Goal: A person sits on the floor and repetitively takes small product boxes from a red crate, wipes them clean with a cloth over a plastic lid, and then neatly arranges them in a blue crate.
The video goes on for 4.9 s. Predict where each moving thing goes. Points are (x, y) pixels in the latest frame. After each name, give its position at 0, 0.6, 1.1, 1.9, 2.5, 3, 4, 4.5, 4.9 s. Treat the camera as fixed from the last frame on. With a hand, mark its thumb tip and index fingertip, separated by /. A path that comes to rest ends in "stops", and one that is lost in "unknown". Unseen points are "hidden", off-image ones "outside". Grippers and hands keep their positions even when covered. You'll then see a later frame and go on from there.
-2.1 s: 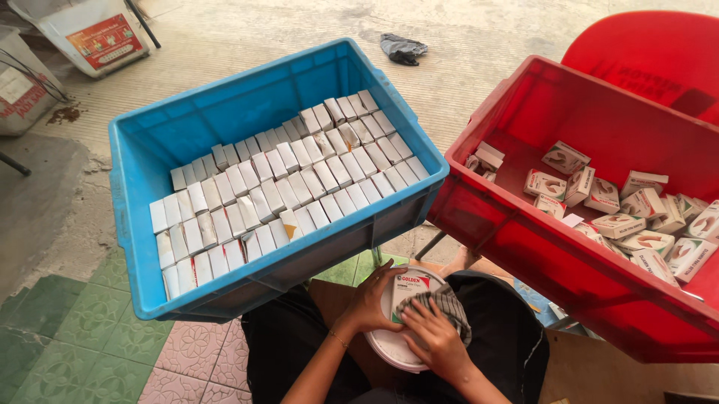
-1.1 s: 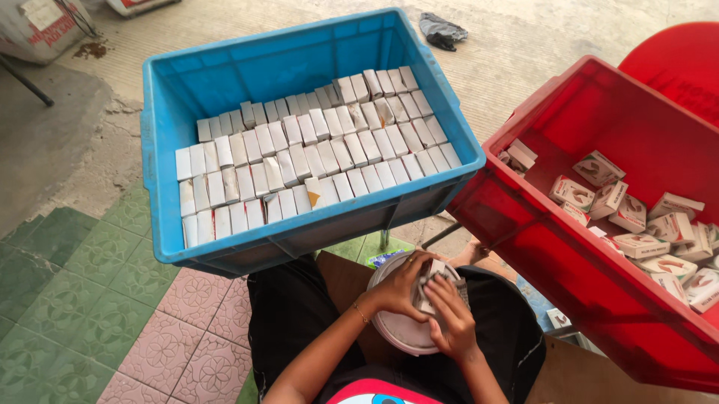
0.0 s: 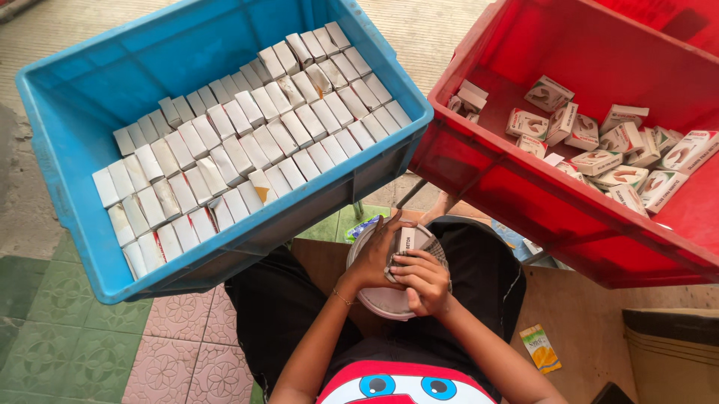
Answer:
grey striped cloth: (430, 254) (427, 260) (418, 235) (426, 256) (425, 251) (422, 242) (435, 249) (429, 243) (432, 243)
right hand: (409, 293)/(394, 281) (409, 295)/(393, 282) (420, 265)/(405, 247) (413, 300)/(393, 283) (406, 302)/(389, 279) (415, 291)/(402, 249) (406, 276)/(406, 243) (415, 274)/(413, 235) (425, 268)/(416, 234)

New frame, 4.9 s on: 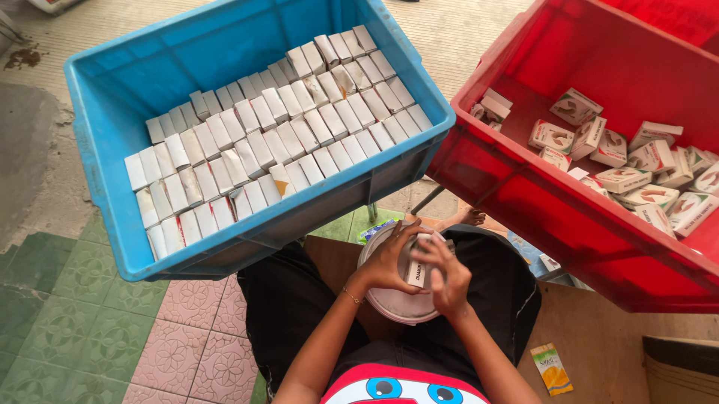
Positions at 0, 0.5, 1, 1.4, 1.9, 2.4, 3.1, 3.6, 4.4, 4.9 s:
small white Golden product box: (418, 263) (420, 256) (419, 256) (410, 256) (400, 261) (410, 254) (409, 256) stops
grey striped cloth: (445, 249) (445, 259) (446, 259) (442, 272) (445, 270) (441, 269) (442, 269) (445, 253) (443, 273) (457, 269)
left hand: (422, 296)/(428, 232) (421, 294)/(428, 234) (422, 288)/(427, 234) (414, 290)/(420, 236) (394, 292)/(389, 237) (400, 286)/(403, 233) (403, 289)/(405, 234) (403, 287)/(405, 233) (398, 284)/(404, 235) (405, 286)/(405, 236)
right hand: (436, 273)/(429, 239) (420, 283)/(409, 255) (421, 285)/(415, 254) (413, 298)/(400, 276) (391, 291)/(388, 262) (390, 294)/(389, 263) (398, 288)/(394, 261) (414, 261)/(415, 235) (397, 295)/(392, 268) (411, 263)/(408, 244)

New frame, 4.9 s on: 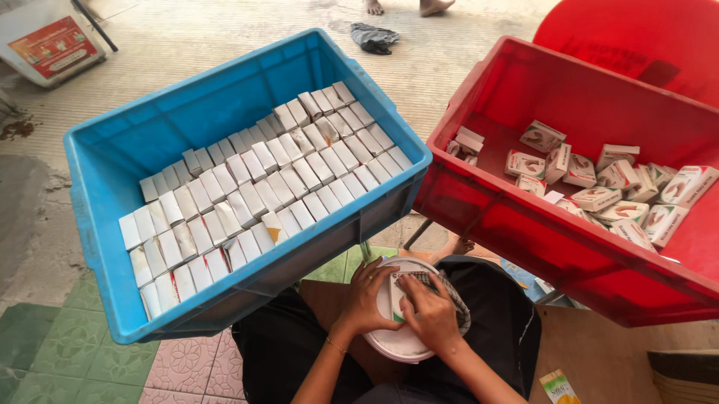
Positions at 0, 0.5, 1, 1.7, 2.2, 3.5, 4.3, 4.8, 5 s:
right hand: (406, 297)/(401, 278) (391, 328)/(389, 292) (395, 308)/(399, 274) (392, 339)/(393, 299) (398, 332)/(402, 286) (411, 347)/(408, 310) (390, 321)/(403, 279) (397, 334)/(403, 297) (409, 329)/(410, 296)

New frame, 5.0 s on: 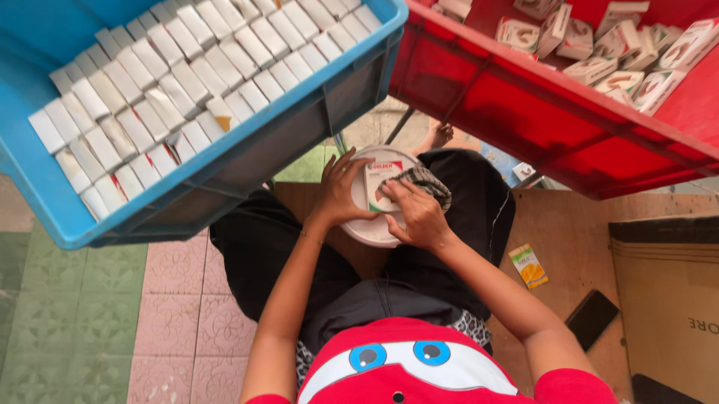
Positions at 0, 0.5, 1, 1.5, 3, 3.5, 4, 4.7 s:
small white Golden product box: (383, 185) (383, 185) (403, 180) (388, 167) (373, 175) (374, 177) (375, 177) (370, 179)
left hand: (376, 218)/(372, 160) (376, 218)/(373, 160) (406, 212)/(405, 146) (386, 202)/(385, 141) (379, 208)/(362, 146) (378, 209)/(364, 146) (379, 207)/(364, 149) (362, 192)/(335, 161)
right hand: (385, 217)/(386, 185) (398, 220)/(392, 209) (422, 181)/(423, 175) (396, 216)/(376, 190) (374, 214)/(371, 170) (366, 200)/(373, 157) (375, 212)/(379, 180) (387, 204)/(399, 169)

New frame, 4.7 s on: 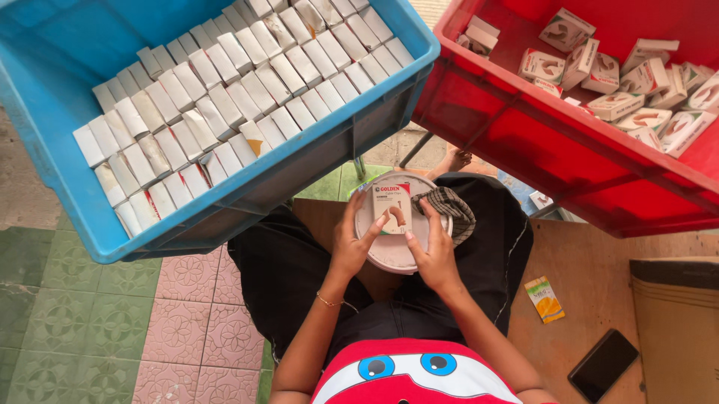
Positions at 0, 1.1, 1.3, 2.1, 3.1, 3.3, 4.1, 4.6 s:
small white Golden product box: (392, 208) (389, 210) (394, 212) (289, 27) (259, 20) (259, 21) (268, 15) (240, 6)
left hand: (384, 221)/(359, 188) (380, 213)/(360, 194) (385, 223)/(372, 198) (293, 66)/(215, 4) outside outside outside outside
right hand: (407, 234)/(421, 200) (387, 244)/(403, 205) (420, 224)/(424, 208) (294, 27)/outside outside/(233, 0) (237, 7)/(229, 3) outside outside

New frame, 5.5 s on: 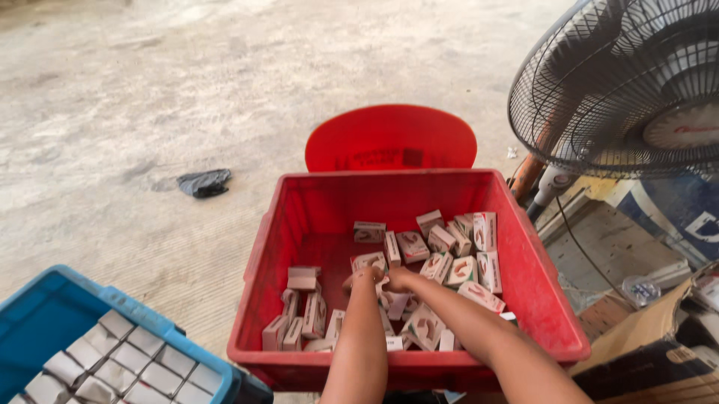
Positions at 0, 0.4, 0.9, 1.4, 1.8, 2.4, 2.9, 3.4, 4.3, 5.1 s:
small white Golden product box: hidden hidden (382, 245) (334, 265) outside outside outside outside outside outside
left hand: (378, 291)/(373, 268) (371, 262)/(374, 254) (371, 214)/(370, 225) (327, 271)/(314, 253) outside outside outside outside outside outside
right hand: (378, 291)/(388, 279) (371, 272)/(390, 268) (387, 226)/(392, 227) (352, 264)/(356, 236) outside outside outside outside outside outside

